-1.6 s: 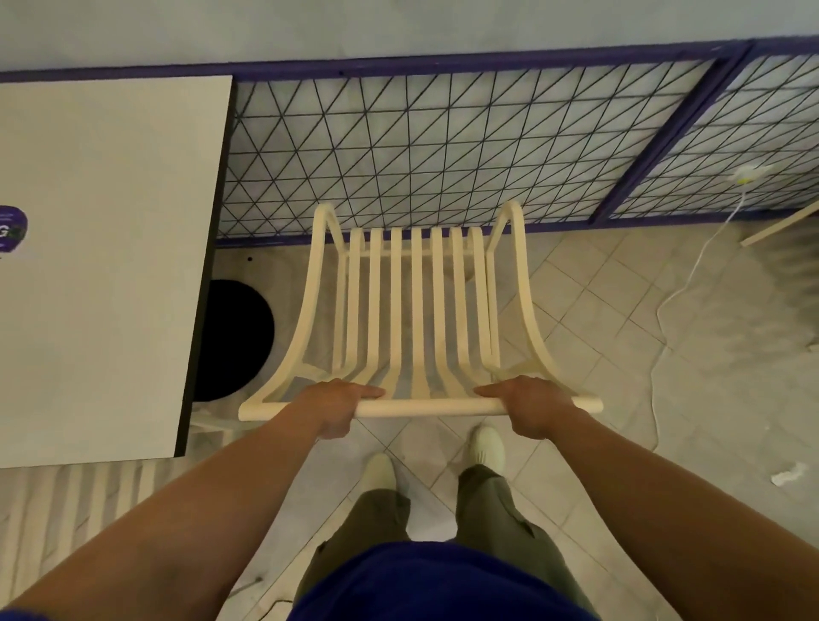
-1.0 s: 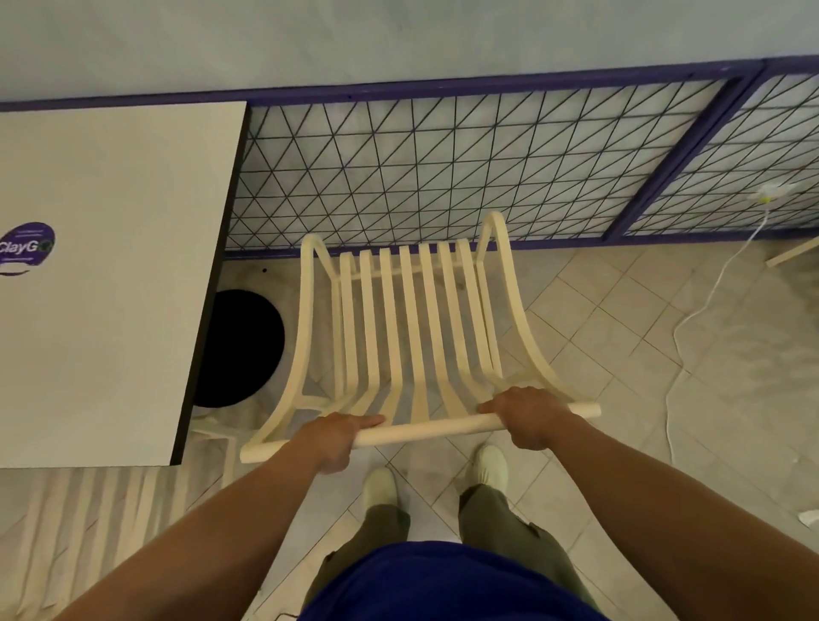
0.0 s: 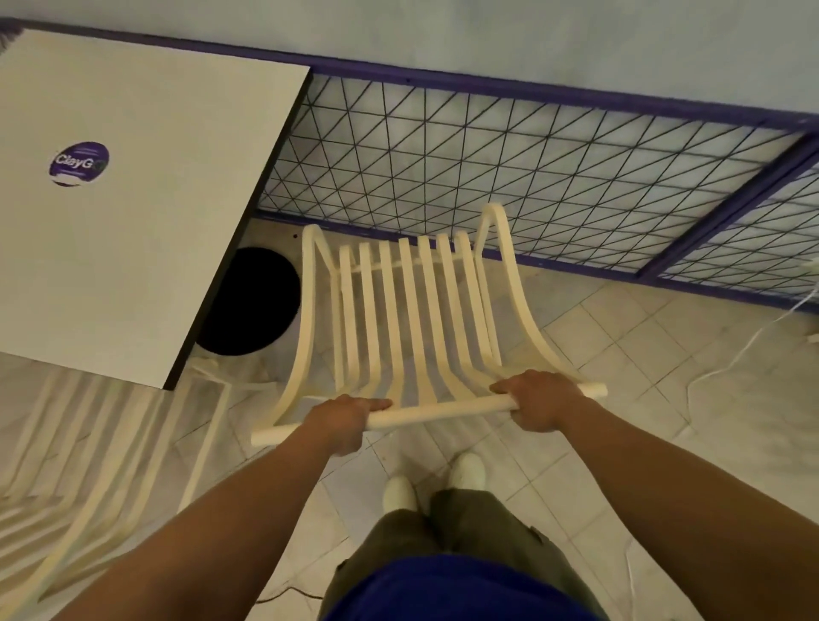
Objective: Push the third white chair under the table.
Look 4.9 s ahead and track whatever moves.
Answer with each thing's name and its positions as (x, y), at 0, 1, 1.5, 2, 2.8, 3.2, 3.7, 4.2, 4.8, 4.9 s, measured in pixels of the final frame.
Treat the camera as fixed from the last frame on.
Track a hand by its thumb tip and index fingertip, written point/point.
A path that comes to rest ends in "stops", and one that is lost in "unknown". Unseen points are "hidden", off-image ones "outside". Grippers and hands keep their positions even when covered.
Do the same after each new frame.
white slatted armchair: (415, 333) (431, 330) (456, 326) (456, 330) (476, 322) (478, 308) (473, 286) (461, 294) (477, 251) (478, 244)
left hand: (352, 427)/(390, 393) (382, 439)/(412, 395) (440, 441)/(454, 394) (450, 440)/(461, 394) (465, 436)/(473, 388) (496, 416)/(493, 370) (510, 382)/(497, 342) (519, 383)/(499, 341) (531, 336)/(508, 303) (531, 324)/(510, 295)
right hand: (509, 408)/(486, 383) (543, 386)/(507, 366) (583, 354)/(540, 347) (589, 354)/(546, 346) (596, 336)/(552, 335) (601, 299)/(559, 304) (586, 249)/(554, 266) (582, 259)/(543, 270) (572, 209)/(542, 226) (571, 199)/(544, 217)

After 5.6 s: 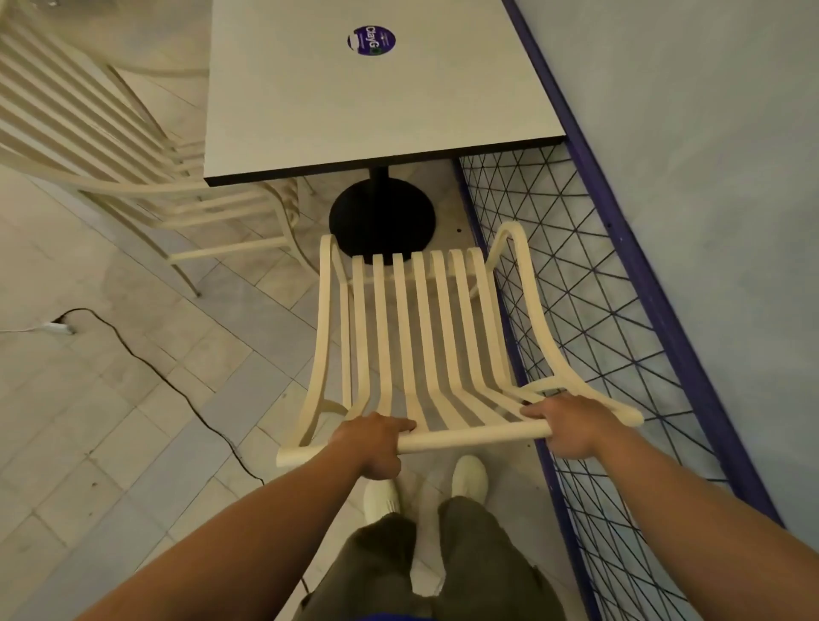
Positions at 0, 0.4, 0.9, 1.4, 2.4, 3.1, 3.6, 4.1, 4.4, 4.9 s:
white slatted armchair: (426, 355) (441, 346) (465, 318) (467, 307) (459, 283) (458, 271) (460, 266) (463, 278) (464, 276) (464, 266)
left hand: (395, 459)/(415, 417) (395, 451)/(420, 412) (426, 415)/(448, 378) (411, 403)/(441, 365) (404, 371)/(435, 336) (407, 355)/(436, 322) (405, 349)/(427, 315) (405, 364)/(432, 336) (407, 363)/(435, 336) (409, 345)/(433, 318)
right hand: (551, 442)/(517, 406) (568, 425)/(524, 398) (591, 380)/(547, 359) (578, 372)/(544, 353) (569, 336)/(532, 321) (563, 323)/(530, 306) (574, 316)/(534, 296) (581, 325)/(540, 313) (582, 327)/(542, 311) (583, 307)/(540, 298)

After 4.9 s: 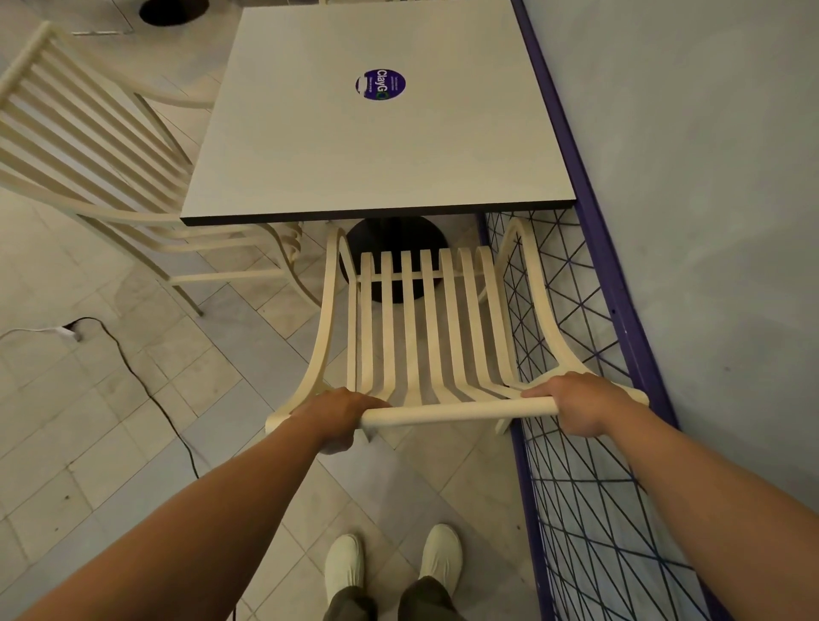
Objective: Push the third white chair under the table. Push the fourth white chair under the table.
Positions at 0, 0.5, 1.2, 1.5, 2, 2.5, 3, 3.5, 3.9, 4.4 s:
white slatted armchair: (430, 346) (430, 345) (436, 350) (434, 349) (235, 256) stops
left hand: (352, 433)/(388, 402) (350, 430)/(384, 398) (357, 439)/(390, 403) (387, 433)/(384, 383) (274, 364)/(269, 329) (67, 253)/(80, 232) (35, 133)/(50, 123) (9, 67)/(30, 63) outside outside
right hand: (564, 415)/(516, 393) (562, 415)/(515, 392) (571, 427)/(524, 402) (506, 426)/(502, 383) (353, 330)/(366, 302) (123, 220)/(163, 206) (83, 123)/(120, 114) (52, 74)/(94, 73) outside/(35, 91) outside

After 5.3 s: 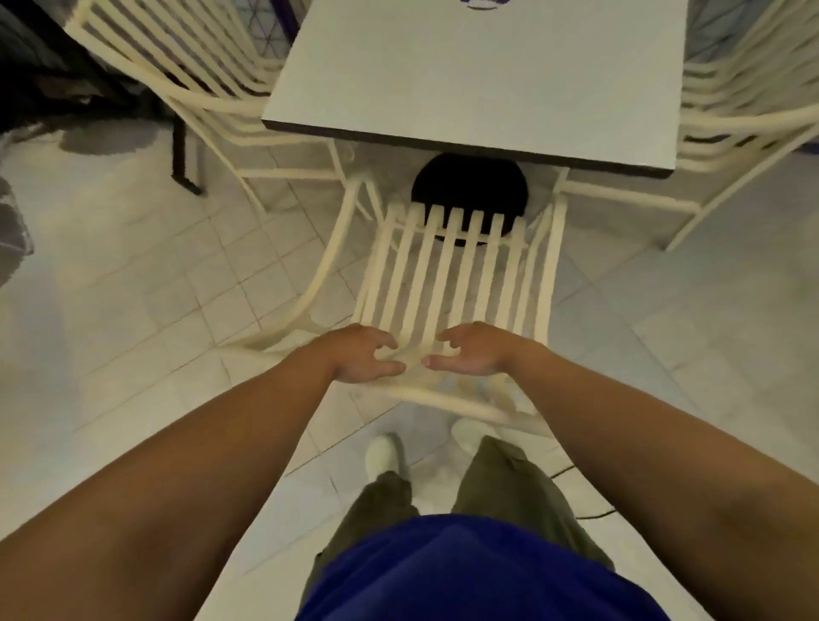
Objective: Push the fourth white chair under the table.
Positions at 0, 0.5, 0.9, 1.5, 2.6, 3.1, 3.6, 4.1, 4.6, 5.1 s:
white slatted armchair: (435, 301) (425, 305) (427, 306) (420, 287) (423, 257) stops
left hand: (407, 367)/(397, 343) (345, 393)/(367, 361) (331, 385)/(368, 362) (321, 353)/(357, 334) (306, 290)/(356, 283) (316, 280)/(363, 271) (316, 287)/(365, 281) stops
right hand: (418, 361)/(438, 333) (412, 410)/(443, 373) (459, 407)/(426, 366) (445, 381)/(412, 345) (461, 334)/(427, 300) (472, 319)/(434, 286) (471, 328)/(435, 296) stops

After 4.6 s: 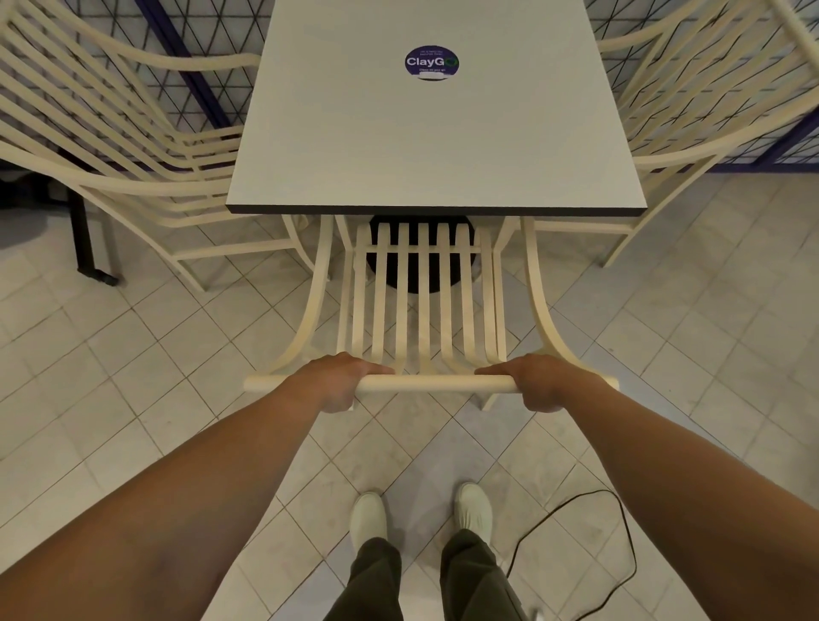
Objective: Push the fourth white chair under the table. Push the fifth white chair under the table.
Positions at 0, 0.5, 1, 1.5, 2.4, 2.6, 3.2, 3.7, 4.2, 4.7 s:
white slatted armchair: (424, 312) (422, 313) (423, 312) (423, 312) (249, 235) stops
left hand: (345, 385)/(395, 365) (347, 387)/(396, 366) (359, 398)/(387, 361) (387, 416)/(387, 369) (145, 573)/(118, 524) outside outside outside outside outside
right hand: (526, 395)/(476, 367) (527, 396)/(478, 368) (521, 397)/(481, 357) (465, 408)/(462, 362) (201, 520)/(204, 457) (62, 579)/(76, 510) outside outside outside outside

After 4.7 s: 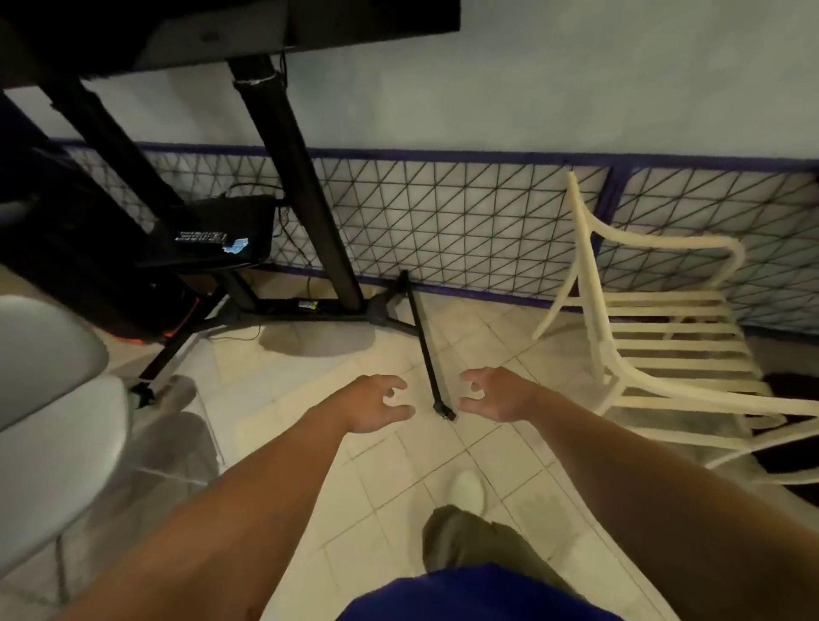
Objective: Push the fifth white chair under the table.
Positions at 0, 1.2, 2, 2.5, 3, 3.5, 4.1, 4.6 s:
white slatted armchair: (653, 339) (642, 320) (631, 326) (651, 317) (684, 315) (684, 314) (691, 315) (684, 314)
left hand: (417, 410)/(408, 387) (578, 236)/(600, 241) (571, 226)/(590, 254) (593, 214)/(613, 241) (630, 206)/(647, 234) (627, 199)/(647, 230) stops
right hand: (454, 401)/(463, 383) (583, 259)/(610, 271) (578, 286)/(597, 268) (599, 274)/(617, 258) (633, 264)/(648, 248) (633, 274)/(653, 249) (639, 275)/(658, 251) (632, 274)/(649, 249)

